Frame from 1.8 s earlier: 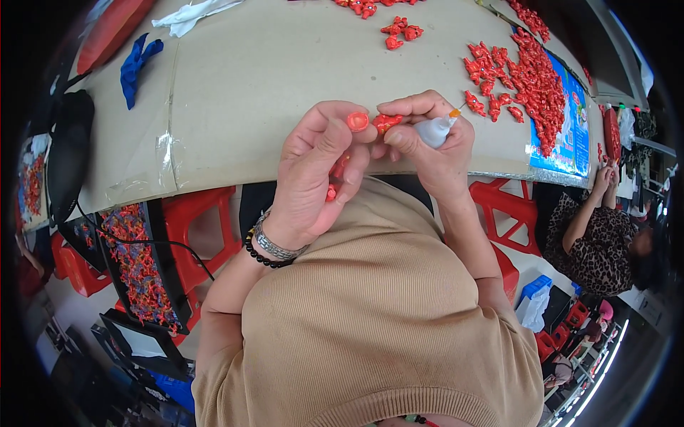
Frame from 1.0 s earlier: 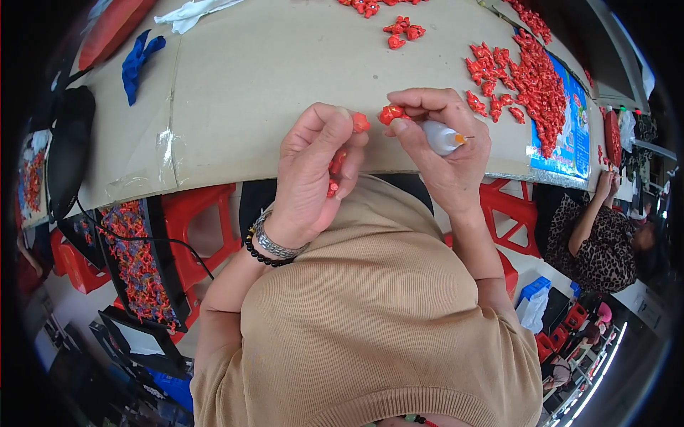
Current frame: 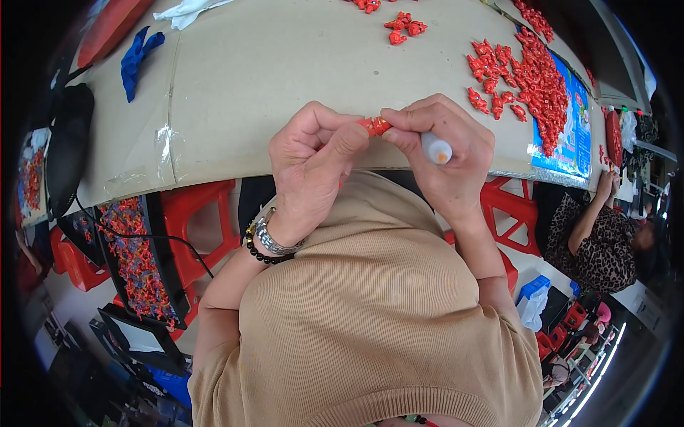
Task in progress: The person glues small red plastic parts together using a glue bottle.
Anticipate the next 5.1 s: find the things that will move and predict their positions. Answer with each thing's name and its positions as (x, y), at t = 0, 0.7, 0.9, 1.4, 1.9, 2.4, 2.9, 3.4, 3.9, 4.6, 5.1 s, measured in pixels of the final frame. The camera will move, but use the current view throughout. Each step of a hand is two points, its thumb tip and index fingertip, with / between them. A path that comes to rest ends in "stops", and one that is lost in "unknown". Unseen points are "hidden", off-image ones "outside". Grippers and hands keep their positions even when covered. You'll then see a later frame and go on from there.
white glue bottle with orange nozzle: (436, 148) (464, 141) (447, 152) (437, 155) (435, 146) (438, 128) (431, 143) (433, 146) (442, 162) (487, 127) (503, 93)
red plastic figure body: (364, 126) (369, 129) (371, 129) (369, 134) (371, 131) (375, 120) (379, 127) (382, 122) (382, 132) (434, 87) hidden
red plastic figure head: (379, 125) (402, 122) (389, 128) (382, 133) (382, 130) (388, 118) (387, 126) (396, 123) (396, 136) (449, 95) hidden
handful of small red plastic parts: (342, 179) (342, 184) (336, 174) (323, 152) (325, 150) (341, 181) (349, 177) (352, 179) (340, 145) (349, 170) (335, 144)
left hand: (359, 125)/(356, 127) (360, 128)/(358, 127) (365, 129)/(361, 128) (366, 138)/(360, 134) (371, 134)/(365, 133) (368, 118)/(368, 122) (372, 122)/(369, 129) (373, 119)/(373, 116) (379, 137)/(383, 123) (376, 111)/(381, 99) (351, 107)/(370, 99)
right hand: (391, 131)/(396, 117) (407, 131)/(416, 114) (400, 133)/(402, 120) (393, 137)/(396, 126) (384, 137)/(391, 129) (389, 122)/(391, 105) (387, 130)/(397, 124) (388, 131)/(405, 117) (389, 143)/(406, 132) (444, 105)/(460, 97) (482, 82)/(492, 77)

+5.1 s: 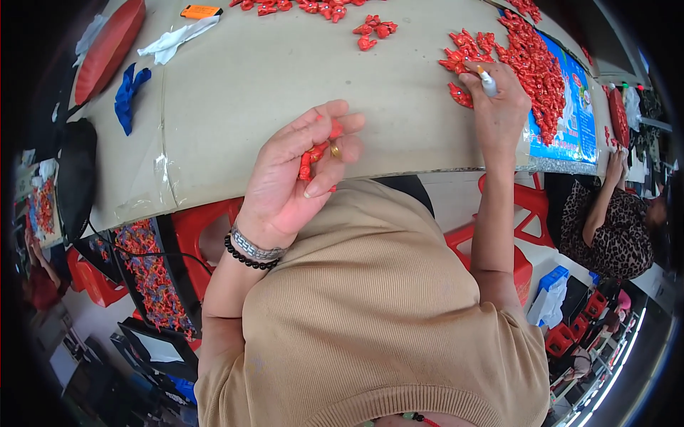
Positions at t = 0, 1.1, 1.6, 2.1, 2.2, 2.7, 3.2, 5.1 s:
white glue bottle with orange nozzle: (488, 83) (411, 139) (406, 140) (405, 139) (406, 139) (408, 136) (408, 136) (413, 140)
red plastic figure body: (335, 129) (332, 122) (333, 126) (333, 126) (333, 126) (332, 123) (328, 123) (322, 120)
handful of small red plastic parts: (311, 161) (317, 175) (315, 177) (315, 177) (315, 177) (313, 179) stops
left hand: (322, 122)/(340, 112) (303, 116)/(340, 119) (306, 118)/(341, 123) (308, 119)/(341, 121) (308, 119)/(339, 121) (309, 120)/(334, 116) (317, 125)/(324, 111) (301, 120)/(322, 112)
right hand: (465, 75)/(475, 68) (415, 152)/(423, 131) (409, 150)/(416, 131) (407, 149)/(413, 128) (408, 148)/(415, 128) (410, 147)/(417, 128) (410, 146)/(417, 127) (405, 156)/(425, 132)

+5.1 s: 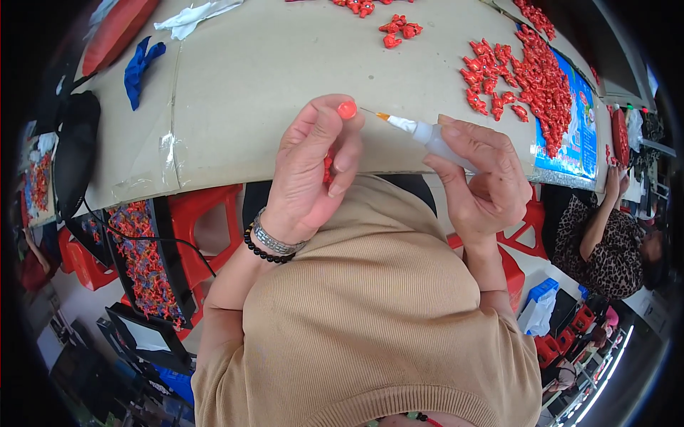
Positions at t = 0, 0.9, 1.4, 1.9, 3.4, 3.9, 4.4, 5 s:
left hand: (326, 106)/(346, 101) (324, 107)/(355, 121) (314, 106)/(350, 114) unknown
right hand: (426, 154)/(449, 132) (422, 150)/(438, 126) (419, 158)/(440, 132) (427, 153)/(439, 129) (414, 158)/(430, 132) (420, 157)/(439, 133) (414, 158)/(432, 132) (416, 154)/(434, 129)

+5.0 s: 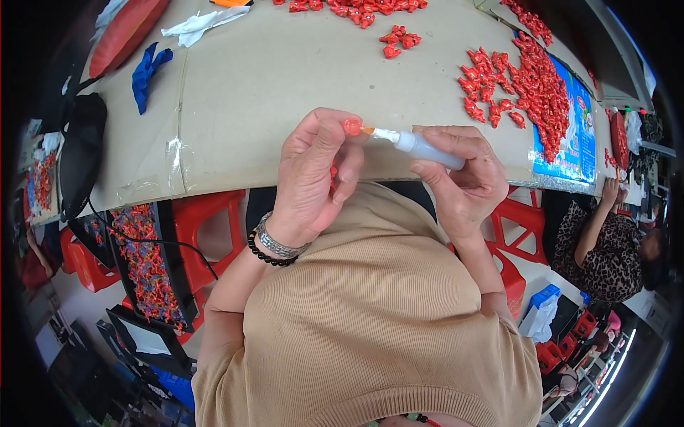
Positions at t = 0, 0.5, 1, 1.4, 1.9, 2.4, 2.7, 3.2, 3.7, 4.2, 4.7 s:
white glue bottle with orange nozzle: (425, 148) (462, 79) (408, 54) (427, 87) (429, 126) (409, 149) (424, 130) (426, 133) (427, 139) (420, 143) (417, 141)
red plastic figure body: (352, 126) (345, 129) (332, 119) (332, 120) (351, 131) (358, 129) (362, 133) (367, 135) (371, 139) stops
red plastic figure head: (391, 51) (391, 51) (392, 56) (403, 82) (376, 122) (365, 130) (371, 130) (377, 133) stops
handful of small red plastic parts: (333, 175) (327, 177) (312, 177) (318, 173) (330, 179) hidden hidden hidden (339, 181) stops
left hand: (323, 117)/(353, 126) (315, 117)/(344, 131) (305, 117)/(332, 115) (305, 116)/(338, 117) (333, 121)/(346, 128) (350, 126)/(355, 129) (355, 127)/(355, 133) (356, 130)/(357, 137) (357, 133)/(360, 144) (361, 133)/(358, 147) (362, 130)/(358, 147)
right hand: (414, 162)/(430, 138) (446, 85)/(447, 60) (400, 61)/(400, 50) (411, 90)/(416, 81) (386, 124)/(392, 110) (390, 135)/(385, 121) (382, 133)/(385, 121) (384, 134)/(385, 121) (383, 136)/(387, 126) (376, 142)/(385, 136) (374, 139)/(387, 134)

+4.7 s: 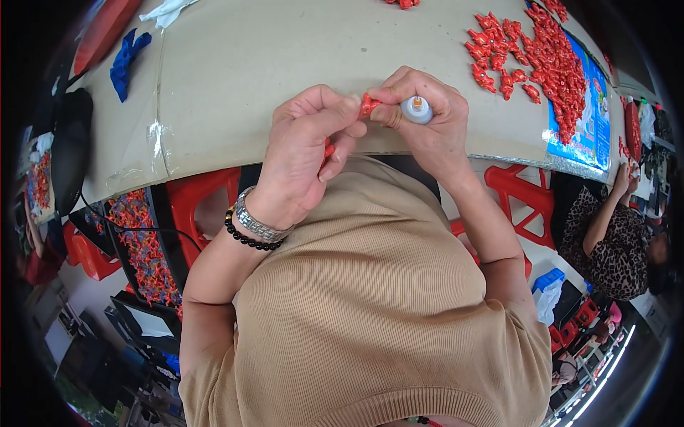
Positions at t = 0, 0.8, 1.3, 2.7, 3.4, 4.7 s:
white glue bottle with orange nozzle: (417, 109) (429, 108) (431, 135) (545, 96) (381, 115) (454, 111)
red plastic figure head: (369, 104) (379, 96) (377, 116) hidden hidden hidden
handful of small red plastic parts: (329, 151) (322, 140) (318, 133) (316, 120) (335, 156) (323, 148)
left hand: (352, 96)/(347, 116) (358, 102)/(361, 96) (359, 117)/(363, 105) (310, 66)/(340, 66) (287, 48)/(370, 78) (303, 73)/(346, 97)
right hand: (366, 107)/(382, 101) (380, 104)/(388, 90) (377, 124)/(390, 115) (521, 81)/(532, 72) (358, 119)/(341, 83) (458, 124)/(469, 93)

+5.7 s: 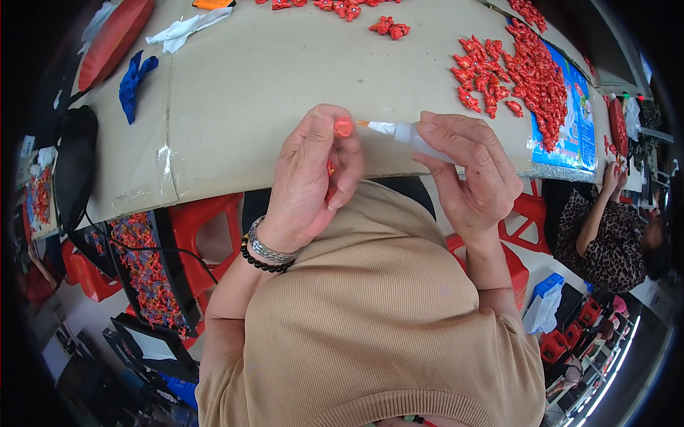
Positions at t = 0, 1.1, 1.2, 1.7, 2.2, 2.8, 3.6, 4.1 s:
white glue bottle with orange nozzle: (422, 139) (425, 141) (425, 141) (426, 141) (428, 143) (426, 153) (429, 145) (424, 143)
left hand: (316, 107)/(346, 127) (316, 108)/(341, 118) (316, 107)/(339, 116) (316, 108)/(338, 113) (328, 116)/(330, 105) (328, 121)/(319, 104) (303, 107)/(341, 110) (307, 112)/(343, 118)
right hand: (427, 149)/(431, 127) (431, 149)/(434, 129) (430, 149)/(433, 129) (430, 150)/(436, 130) (432, 153)/(439, 132) (424, 161)/(436, 142) (422, 153)/(437, 130) (419, 153)/(430, 128)

